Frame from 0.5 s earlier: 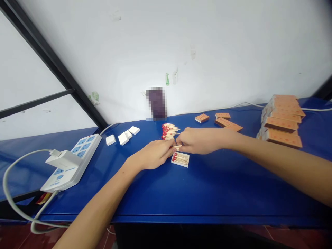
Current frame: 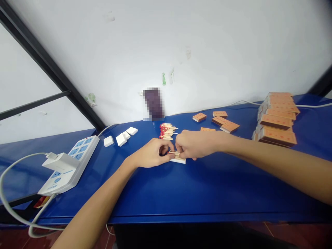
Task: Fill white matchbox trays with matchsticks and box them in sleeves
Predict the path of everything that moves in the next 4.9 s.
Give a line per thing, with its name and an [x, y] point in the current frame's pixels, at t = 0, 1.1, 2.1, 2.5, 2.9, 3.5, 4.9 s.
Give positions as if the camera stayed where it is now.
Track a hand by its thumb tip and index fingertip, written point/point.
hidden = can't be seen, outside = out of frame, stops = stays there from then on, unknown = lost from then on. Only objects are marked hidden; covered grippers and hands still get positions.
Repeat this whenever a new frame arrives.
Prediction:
red-tipped matchstick: [174, 153] [172, 147] [164, 137] hidden hidden hidden hidden
left hand: [173, 155]/[173, 155] [167, 148]/[167, 149] [163, 136]/[156, 144] [167, 147]/[159, 154] [171, 154]/[164, 158] stops
right hand: [180, 158]/[189, 160] [183, 157]/[190, 154] [180, 162]/[181, 153] [178, 163]/[181, 155] [176, 158]/[181, 155] [178, 156]/[178, 154] [181, 154]/[181, 154]

